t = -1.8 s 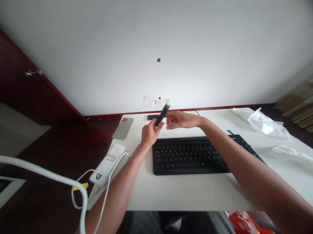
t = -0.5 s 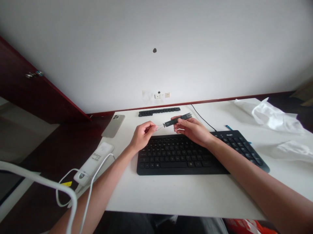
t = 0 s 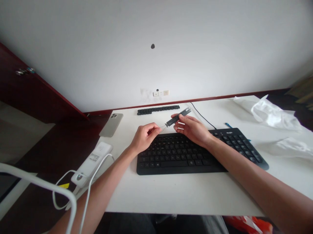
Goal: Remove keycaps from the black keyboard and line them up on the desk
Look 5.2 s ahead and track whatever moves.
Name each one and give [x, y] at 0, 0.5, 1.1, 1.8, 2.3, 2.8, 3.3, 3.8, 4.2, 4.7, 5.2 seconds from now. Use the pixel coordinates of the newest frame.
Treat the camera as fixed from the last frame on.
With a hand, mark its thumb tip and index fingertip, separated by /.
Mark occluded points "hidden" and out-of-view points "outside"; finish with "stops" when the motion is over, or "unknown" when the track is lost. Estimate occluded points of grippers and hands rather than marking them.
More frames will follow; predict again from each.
black keycap puller: [178, 118] [178, 117] [186, 112] [176, 120] [174, 121] [173, 122] [172, 124] [172, 124] [173, 128] [176, 147] [181, 149]
left hand: [162, 129]/[157, 135] [160, 128]/[156, 134] [160, 128]/[159, 133] [164, 142]/[168, 146] [164, 150]/[169, 147] [163, 153]/[169, 146] [164, 156]/[168, 146] [163, 145]/[164, 144] [164, 146]/[158, 148] [165, 148]/[157, 148] [169, 147]/[171, 139]
right hand: [179, 115]/[173, 117] [179, 115]/[172, 116] [180, 114]/[179, 116] [172, 124]/[169, 122] [170, 128]/[168, 126] [169, 131]/[167, 127] [168, 131]/[167, 127] [168, 131]/[167, 129] [165, 141]/[165, 144] [164, 149]/[166, 151] [164, 145]/[171, 153]

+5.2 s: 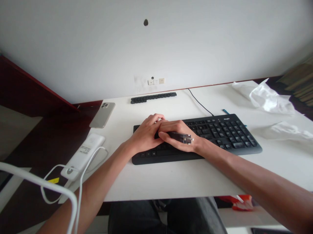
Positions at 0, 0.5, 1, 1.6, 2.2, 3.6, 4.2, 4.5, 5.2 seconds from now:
black keycap puller: [179, 137] [182, 126] [182, 123] [194, 112] [188, 114] [189, 112] [182, 120] [149, 96] [126, 97]
left hand: [166, 135]/[168, 128] [168, 135]/[178, 122] [168, 134]/[178, 121] [169, 137]/[174, 128] [164, 123]/[165, 122] [165, 124]/[160, 131] [172, 131]/[167, 129] [147, 107]/[146, 112] [126, 100]/[129, 107]
right hand: [160, 134]/[168, 142] [161, 129]/[169, 138] [163, 127]/[172, 136] [172, 114]/[184, 124] [173, 107]/[163, 114] [173, 106]/[173, 119] [163, 130]/[168, 122] [162, 137]/[161, 129] [177, 112]/[176, 115]

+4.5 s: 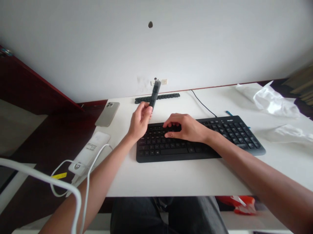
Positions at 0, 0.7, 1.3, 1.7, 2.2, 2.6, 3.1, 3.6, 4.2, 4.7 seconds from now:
black keycap puller: [154, 96] [131, 97] [131, 96] [130, 95] [132, 95] [132, 95] [132, 95] [133, 95] [133, 95] [160, 101]
black keycap: hidden [181, 115] [178, 115] [163, 109] [154, 102] [153, 102] [153, 102] [152, 102] [149, 101] [152, 101]
left hand: [152, 107]/[151, 112] [131, 100]/[134, 107] [132, 100]/[134, 108] [132, 100]/[134, 108] [133, 101]/[135, 108] [133, 100]/[135, 108] [133, 100]/[135, 108] [133, 100]/[135, 109] [135, 101]/[136, 108] [154, 111]/[153, 110]
right hand: [165, 136]/[164, 129] [180, 113]/[179, 115] [179, 116]/[178, 116] [164, 109]/[162, 110] [156, 104]/[152, 103] [156, 103]/[151, 102] [157, 103]/[152, 104] [156, 103]/[152, 104] [150, 102]/[149, 104] [156, 105]/[153, 106]

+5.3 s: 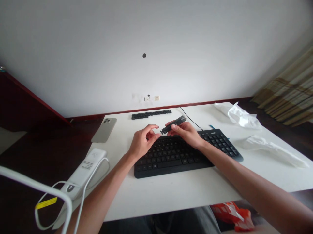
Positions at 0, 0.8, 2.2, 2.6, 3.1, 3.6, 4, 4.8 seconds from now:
black keycap puller: [174, 125] [178, 121] [173, 125] [173, 126] [171, 133] [173, 139] [175, 142] [176, 148]
left hand: [160, 135]/[159, 129] [166, 143]/[167, 147] [167, 150]/[166, 148] [163, 146]/[164, 147] [164, 147]/[162, 150] [164, 146]/[165, 142] [169, 149]/[173, 135] [170, 148]/[173, 135]
right hand: [171, 126]/[165, 127] [175, 120]/[173, 126] [170, 127]/[169, 133] [170, 129]/[169, 135] [165, 144]/[167, 146] [162, 145]/[167, 147] [160, 144]/[164, 148] [161, 144]/[164, 148]

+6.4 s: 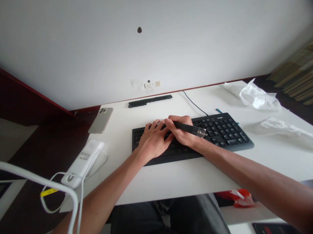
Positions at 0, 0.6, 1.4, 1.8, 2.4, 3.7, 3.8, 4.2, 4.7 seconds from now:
black keycap puller: [188, 129] [190, 120] [166, 108] [128, 97] [128, 97] [131, 97] stops
black keycap: hidden hidden hidden [164, 136] [157, 118] [148, 104] stops
left hand: [174, 134]/[172, 128] [170, 128]/[164, 118] [157, 116]/[159, 115] [126, 105]/[132, 111] [127, 106]/[133, 110] stops
right hand: [165, 119]/[174, 130] [171, 111]/[165, 114] [158, 134]/[156, 120] [164, 139]/[164, 136] [156, 117]/[158, 118] [153, 106]/[148, 105] stops

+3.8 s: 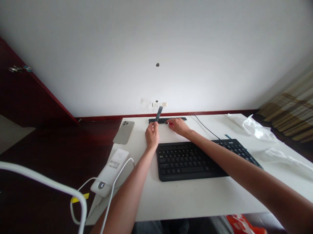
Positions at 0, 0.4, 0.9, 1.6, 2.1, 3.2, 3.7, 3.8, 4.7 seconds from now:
black keycap puller: [158, 116] [158, 115] [158, 116] [175, 123] [202, 140] [208, 126] [207, 128] [207, 128] [203, 130]
left hand: [156, 122]/[159, 126] [156, 122]/[159, 126] [156, 122]/[159, 126] [171, 128]/[168, 133] [191, 145]/[188, 143] [200, 159]/[194, 149] [193, 151]/[191, 149] [191, 150]/[190, 149] [205, 176]/[194, 154]
right hand: [171, 125]/[166, 123] [171, 125]/[166, 122] [175, 125]/[170, 123] [201, 129]/[197, 130] [200, 146]/[191, 135] [205, 127]/[199, 127] [203, 130]/[197, 128] [203, 130]/[197, 128] [201, 132]/[194, 127]

